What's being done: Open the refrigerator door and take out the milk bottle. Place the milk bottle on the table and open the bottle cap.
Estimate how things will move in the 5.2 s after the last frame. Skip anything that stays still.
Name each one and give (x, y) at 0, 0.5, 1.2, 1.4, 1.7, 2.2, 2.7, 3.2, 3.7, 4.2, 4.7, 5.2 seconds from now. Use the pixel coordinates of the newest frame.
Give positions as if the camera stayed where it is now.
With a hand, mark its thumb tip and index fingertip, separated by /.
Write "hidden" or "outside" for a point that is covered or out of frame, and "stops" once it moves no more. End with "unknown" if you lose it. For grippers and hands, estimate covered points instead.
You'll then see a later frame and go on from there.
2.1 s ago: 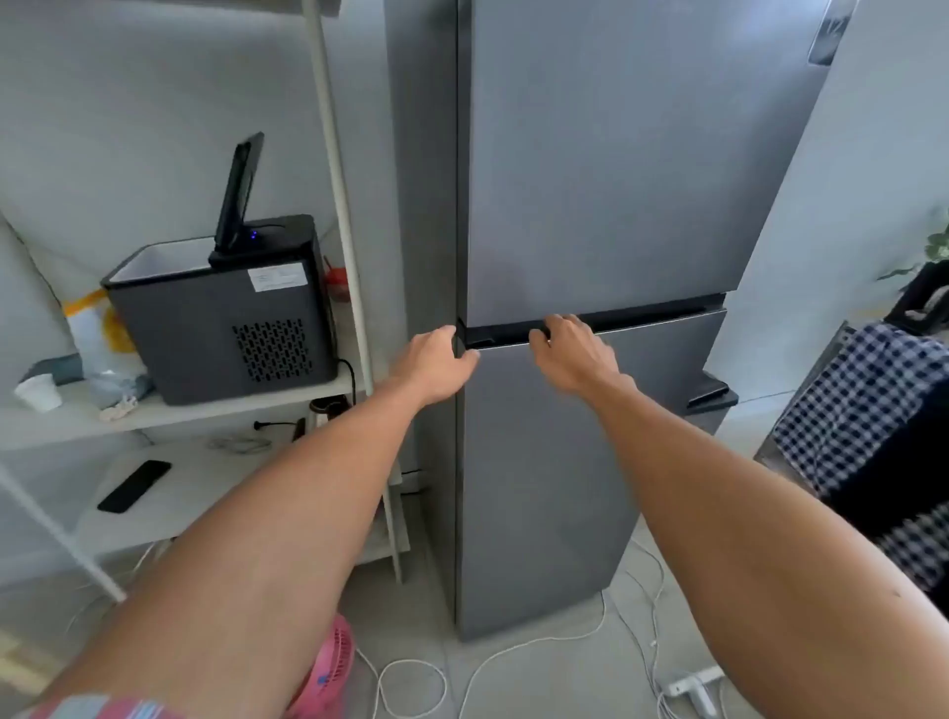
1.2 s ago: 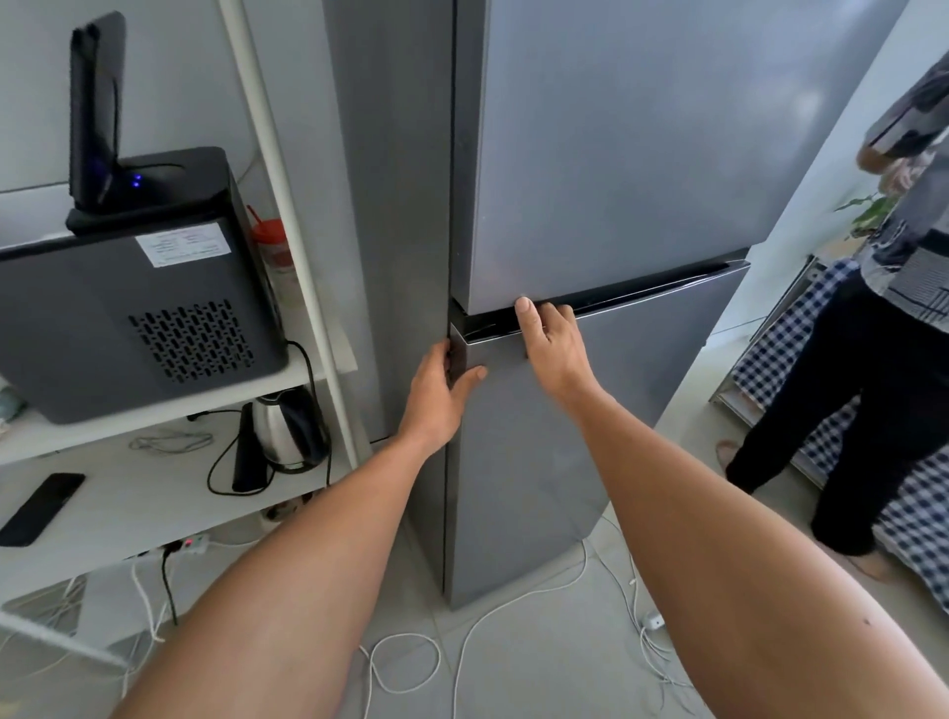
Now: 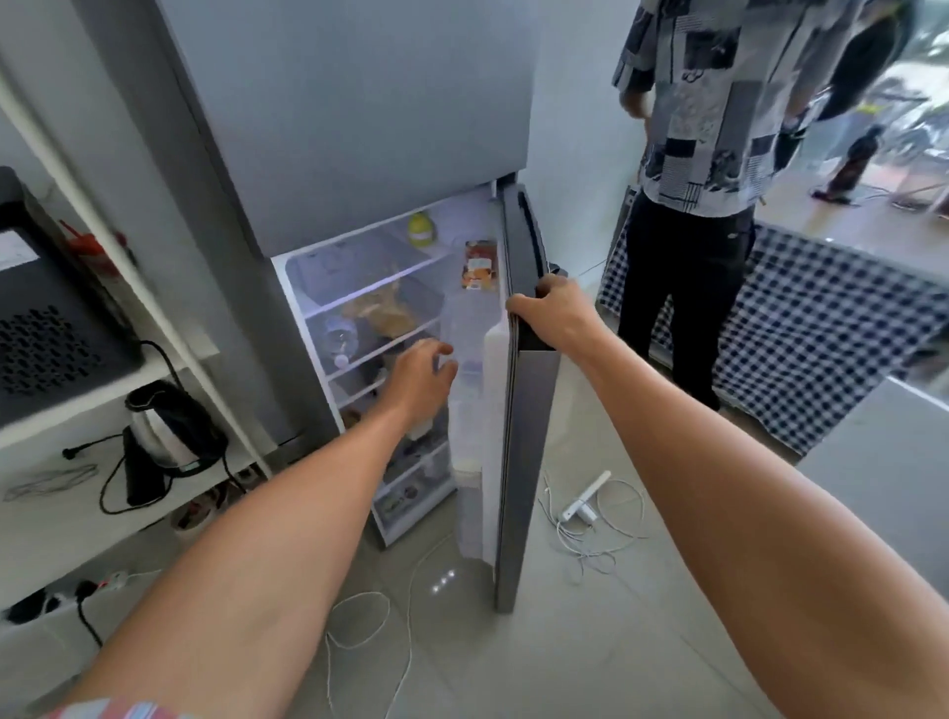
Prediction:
grey lower refrigerator door: (512, 400) (564, 366) (558, 344) (562, 333) (562, 329) (566, 346) (555, 387) (414, 417) (353, 385) (375, 354) (385, 345) (360, 304)
white plastic milk bottle: (467, 420) (467, 420) (467, 420) (583, 404) (572, 412) (549, 406) (485, 414) (343, 409) (261, 383) (245, 372) (251, 370) (302, 351)
blue bottle cap: hidden (583, 362) (583, 362) (588, 361) (562, 372) (522, 352) (472, 343) (312, 331) (203, 304) (183, 292) (193, 289) (255, 264)
left hand: (453, 361)/(448, 351) (573, 362)/(564, 361) (556, 378)/(556, 403) (571, 381)/(585, 410) (548, 373)/(570, 399) (505, 361)/(535, 399) (452, 351)/(466, 380) (308, 340)/(329, 374) (207, 323)/(227, 363) (188, 317)/(194, 355) (196, 314)/(198, 355) (246, 283)/(244, 328)
right hand: (513, 304)/(532, 313) (665, 287)/(673, 295) (686, 281)/(701, 288) (685, 282)/(699, 291) (684, 281)/(697, 292) (684, 282)/(696, 293) (632, 307)/(640, 318) (440, 335)/(473, 305) (336, 313)/(347, 307) (333, 311)/(305, 265) (327, 316)/(310, 286) (339, 352)/(317, 378)

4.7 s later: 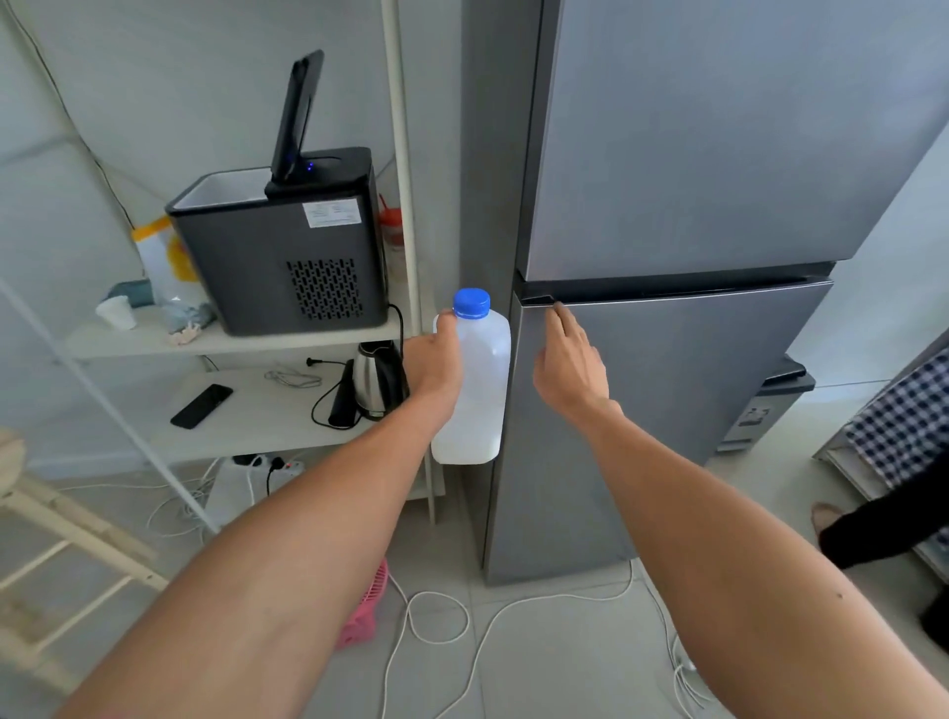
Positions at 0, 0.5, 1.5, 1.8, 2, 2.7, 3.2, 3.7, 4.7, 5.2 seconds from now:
grey lower refrigerator door: (630, 433) (624, 379) (624, 379) (624, 379) (624, 379) hidden hidden hidden hidden hidden
white plastic milk bottle: (473, 381) (525, 384) (825, 507) outside outside hidden hidden hidden hidden hidden
blue bottle cap: (472, 302) (526, 295) (915, 419) outside outside hidden hidden hidden hidden hidden
left hand: (454, 316)/(441, 352) (508, 306)/(490, 346) (869, 411)/(825, 456) outside outside unknown
right hand: (556, 355)/(552, 318) (552, 394)/(521, 410) (877, 557)/(807, 541) outside outside unknown

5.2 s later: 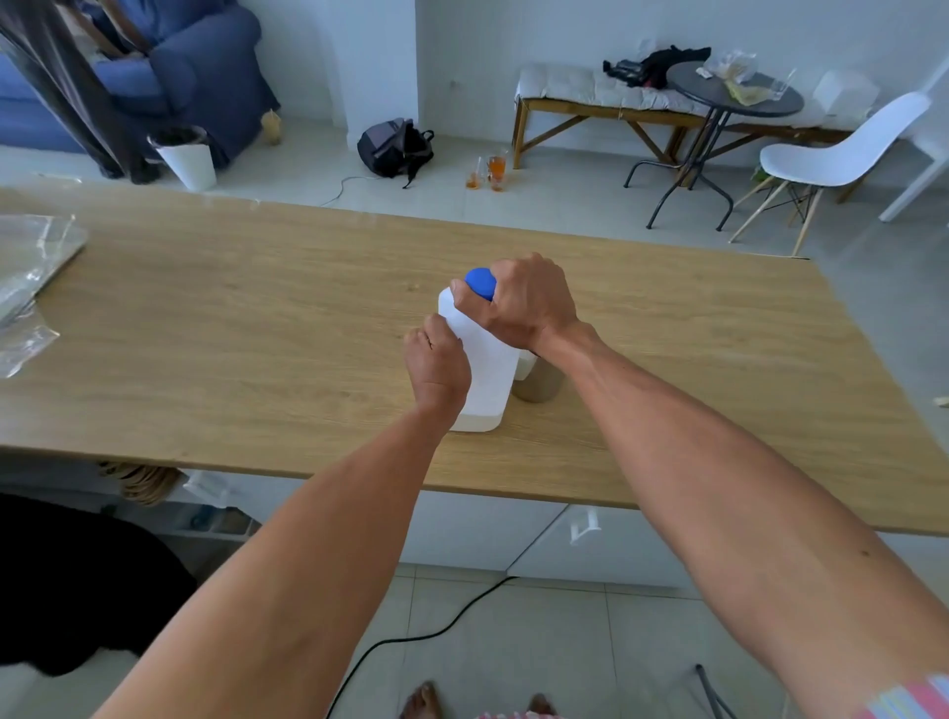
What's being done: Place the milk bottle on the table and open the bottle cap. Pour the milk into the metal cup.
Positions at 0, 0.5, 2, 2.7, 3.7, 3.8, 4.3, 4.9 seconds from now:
white plastic milk bottle: (480, 365) (485, 362) (485, 360) (483, 357) (486, 357) (486, 357) (483, 354) (478, 393)
blue bottle cap: (480, 283) (485, 285) (567, 372) (537, 429) stops
left hand: (435, 331)/(444, 347) (441, 323)/(441, 346) (441, 329)/(453, 350) (440, 326)/(449, 347) (437, 325)/(441, 348) (435, 325)/(439, 346) (467, 276)/(454, 319) (506, 309)/(490, 338)
right hand: (457, 283)/(512, 302) (468, 288)/(510, 295) (546, 382)/(567, 367) (530, 429)/(554, 404) (580, 380)/(568, 389) (573, 382)/(561, 391) (574, 388)/(562, 390) (581, 386)/(570, 391)

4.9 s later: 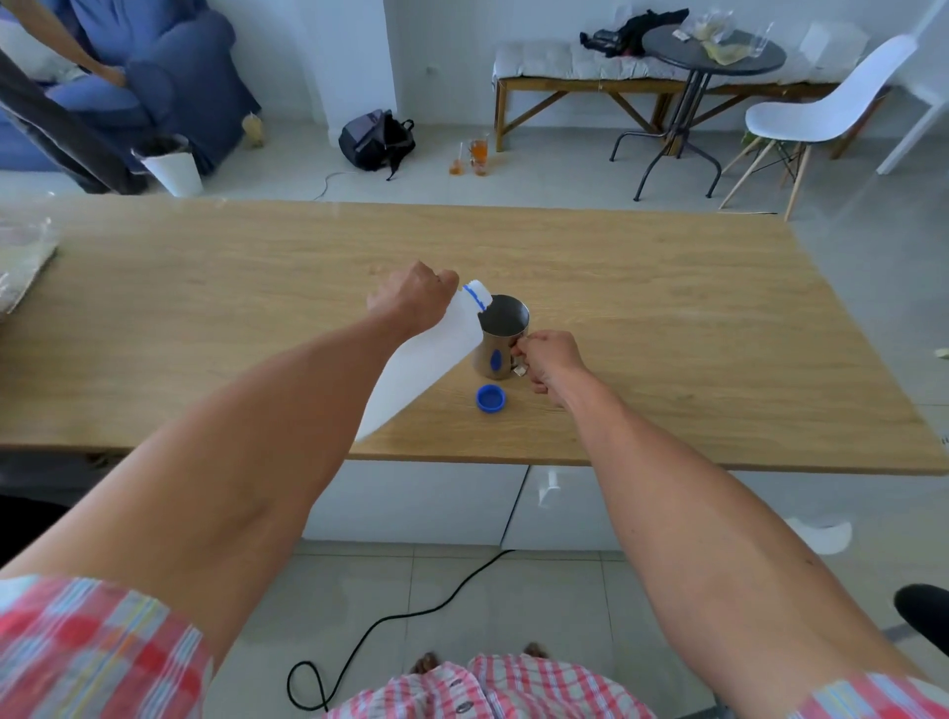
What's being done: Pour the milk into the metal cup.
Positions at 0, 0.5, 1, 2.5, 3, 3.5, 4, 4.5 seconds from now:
left hand: (439, 277)/(425, 306) (448, 294)/(442, 315) (453, 287)/(445, 307) (460, 283)/(450, 297) stops

